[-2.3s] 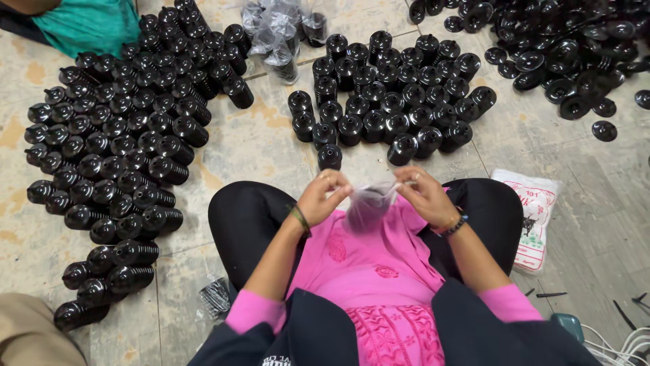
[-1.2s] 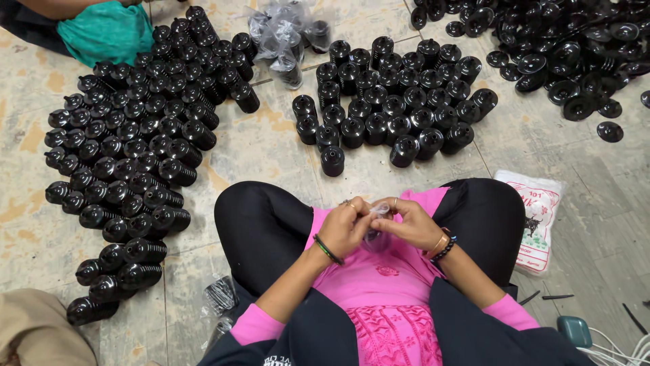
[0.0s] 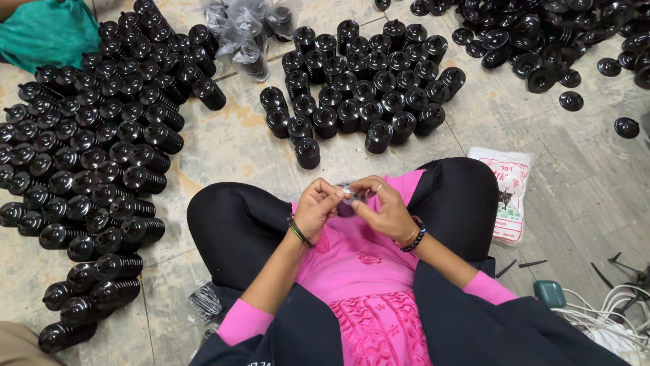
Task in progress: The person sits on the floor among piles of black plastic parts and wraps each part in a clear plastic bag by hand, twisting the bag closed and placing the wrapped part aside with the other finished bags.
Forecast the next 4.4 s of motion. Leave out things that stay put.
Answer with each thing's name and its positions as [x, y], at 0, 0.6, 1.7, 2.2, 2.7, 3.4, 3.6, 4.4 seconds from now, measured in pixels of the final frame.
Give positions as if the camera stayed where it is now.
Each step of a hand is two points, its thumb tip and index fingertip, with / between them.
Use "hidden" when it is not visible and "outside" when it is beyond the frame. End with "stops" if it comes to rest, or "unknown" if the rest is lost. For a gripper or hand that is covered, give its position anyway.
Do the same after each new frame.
black ribbed part in clear bag: [346, 203] [325, 199] [343, 222] [339, 209] [310, 199] hidden hidden hidden
left hand: [340, 192]/[332, 194] [308, 202]/[308, 208] [338, 212]/[331, 213] [329, 198]/[322, 201] [280, 213]/[283, 209] [170, 237]/[162, 237] [167, 225]/[158, 225] [365, 162]/[362, 147]
right hand: [354, 203]/[354, 188] [347, 207]/[350, 203] [345, 215]/[346, 212] [345, 209]/[344, 198] [338, 208]/[339, 206] [498, 190]/[497, 189] [501, 184]/[498, 187] [491, 179]/[499, 182]

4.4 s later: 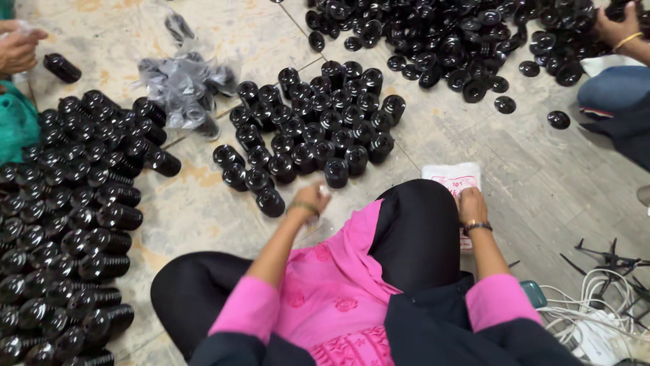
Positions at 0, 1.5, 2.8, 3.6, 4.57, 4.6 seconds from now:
black ribbed plastic part: [336, 172] [336, 172] [336, 172] [330, 192] [317, 206] [317, 206]
bunch of clear plastic bags: hidden [500, 233] [305, 212] [279, 221] [307, 241] [306, 244]
left hand: [331, 195]/[326, 181] [447, 227]/[442, 214] [292, 217]/[306, 226] [279, 227]/[282, 223] [289, 218]/[307, 226] [289, 218]/[307, 225]
right hand: [453, 188]/[460, 189] [542, 248]/[545, 243] [323, 226]/[320, 200] [330, 197]/[325, 178] [297, 224]/[301, 229] [298, 218]/[305, 226]

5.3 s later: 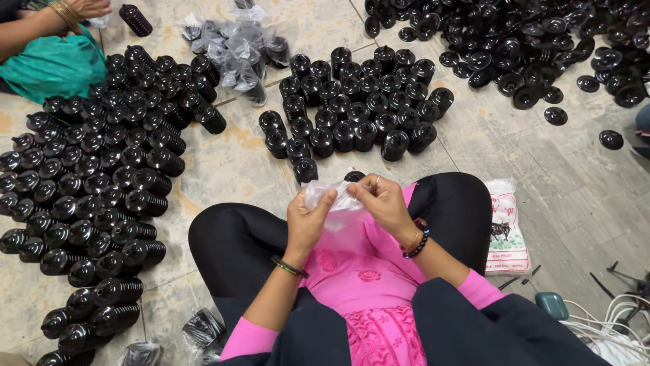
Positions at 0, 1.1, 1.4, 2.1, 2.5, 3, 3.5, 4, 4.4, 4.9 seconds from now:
bunch of clear plastic bags: [335, 206] [340, 231] [335, 229] [344, 225] [345, 223] [348, 224] [329, 287] [350, 222] [351, 211] [323, 225]
left hand: [333, 193]/[332, 192] [340, 198]/[340, 202] [336, 196]/[333, 194] [336, 196]/[339, 197] [343, 201]/[345, 207] [331, 193]/[341, 200] [327, 264]/[325, 270] [339, 187]/[337, 188] [335, 166]/[343, 169] [330, 197]/[322, 197]
right hand: [351, 187]/[353, 192] [358, 189]/[357, 190] [358, 193]/[358, 187] [360, 190]/[358, 188] [367, 185]/[363, 190] [364, 187]/[362, 191] [390, 265]/[384, 265] [360, 187]/[363, 183] [360, 184]/[359, 172] [380, 204]/[386, 203]

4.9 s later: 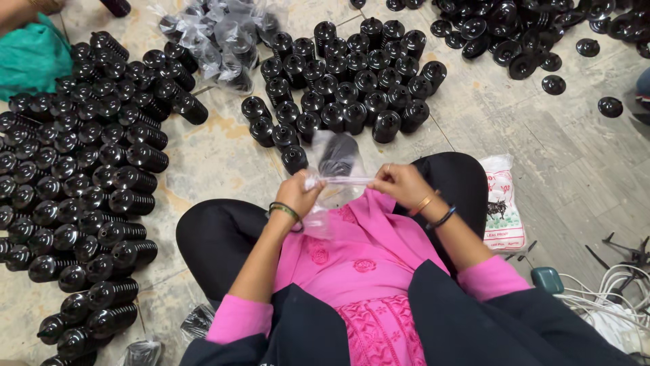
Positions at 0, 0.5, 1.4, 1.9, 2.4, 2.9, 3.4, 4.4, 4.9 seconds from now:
black ribbed plastic part: [338, 156] [355, 175] [359, 214] [353, 214] [347, 220] [344, 191] [336, 194] [336, 216] [338, 211]
bunch of clear plastic bags: [317, 211] [332, 246] [335, 230] [321, 209] [327, 231] [343, 232] [322, 230] [323, 217] [318, 230]
left hand: [321, 183]/[314, 183] [342, 190]/[349, 189] [345, 202]/[339, 199] [337, 207]/[333, 202] [335, 209]/[334, 201] [331, 191]/[329, 190] [322, 189]/[322, 191] [335, 204]/[326, 206] [335, 209]/[328, 206]
right hand: [374, 187]/[380, 186] [354, 200]/[355, 194] [347, 215]/[338, 190] [346, 201]/[342, 196] [349, 210]/[346, 208] [346, 198]/[344, 181] [350, 195]/[354, 197] [340, 208]/[338, 200] [345, 215]/[344, 212]

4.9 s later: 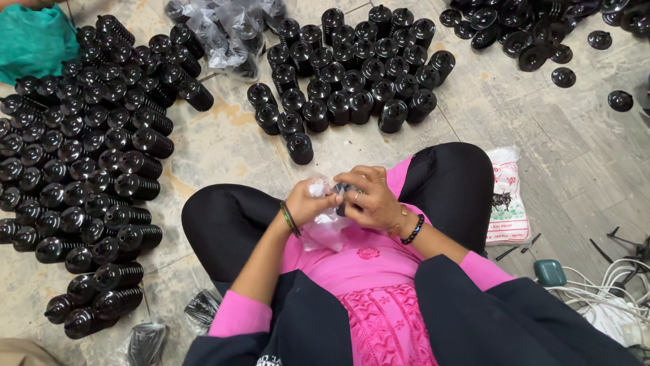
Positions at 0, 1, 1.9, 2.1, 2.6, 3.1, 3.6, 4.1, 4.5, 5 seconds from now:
black ribbed plastic part: [343, 198] [337, 185] [341, 193] [340, 193] [329, 190] hidden hidden hidden hidden hidden
black ribbed plastic part: [393, 116] [393, 116] [393, 116] [393, 116] [393, 116] [391, 119] [334, 160] stops
bunch of clear plastic bags: [322, 219] [336, 221] [333, 218] [333, 218] [308, 197] [296, 199] [285, 201] [330, 191] [336, 198] [330, 238]
left hand: [340, 197]/[333, 195] [337, 188]/[334, 186] [336, 188]/[333, 187] [337, 188]/[334, 187] [320, 187]/[312, 186] unknown
right hand: [349, 203]/[349, 200] [344, 195]/[342, 187] [344, 193]/[344, 186] [345, 190]/[347, 186] [341, 188]/[346, 183] [381, 130]/[391, 106] [326, 157]/[324, 137] [343, 165]/[342, 158] [346, 162]/[342, 167] [357, 175]/[357, 181]

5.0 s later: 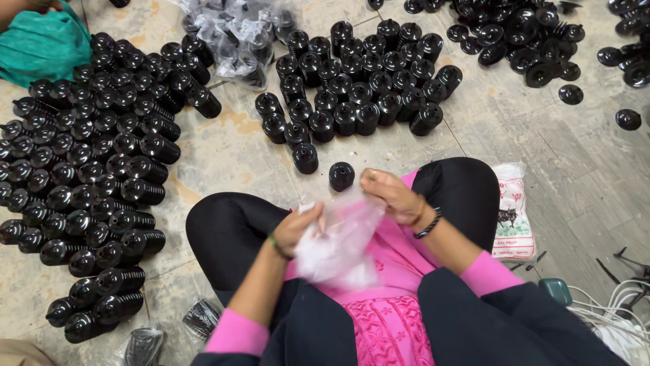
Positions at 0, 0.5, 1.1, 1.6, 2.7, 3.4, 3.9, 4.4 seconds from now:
black ribbed plastic part: [341, 176] [341, 176] [348, 159] [357, 180] [356, 204] [356, 221] [339, 197] [338, 196]
bunch of clear plastic bags: [333, 249] [334, 215] [352, 204] [317, 214] [336, 211] [307, 206] [349, 232] [332, 226]
left hand: [327, 208]/[334, 220] [327, 181]/[329, 181] [329, 157]/[332, 159] [326, 185]/[320, 183] [339, 191]/[333, 194] [347, 205]/[344, 197] [340, 191]/[340, 193] [331, 190]/[335, 191]
right hand: [362, 187]/[362, 192] [360, 170]/[362, 171] [352, 156]/[349, 158] [380, 175]/[383, 176] [353, 198]/[354, 194] [356, 195]/[358, 195] [353, 198]/[351, 189] [358, 206]/[355, 200]

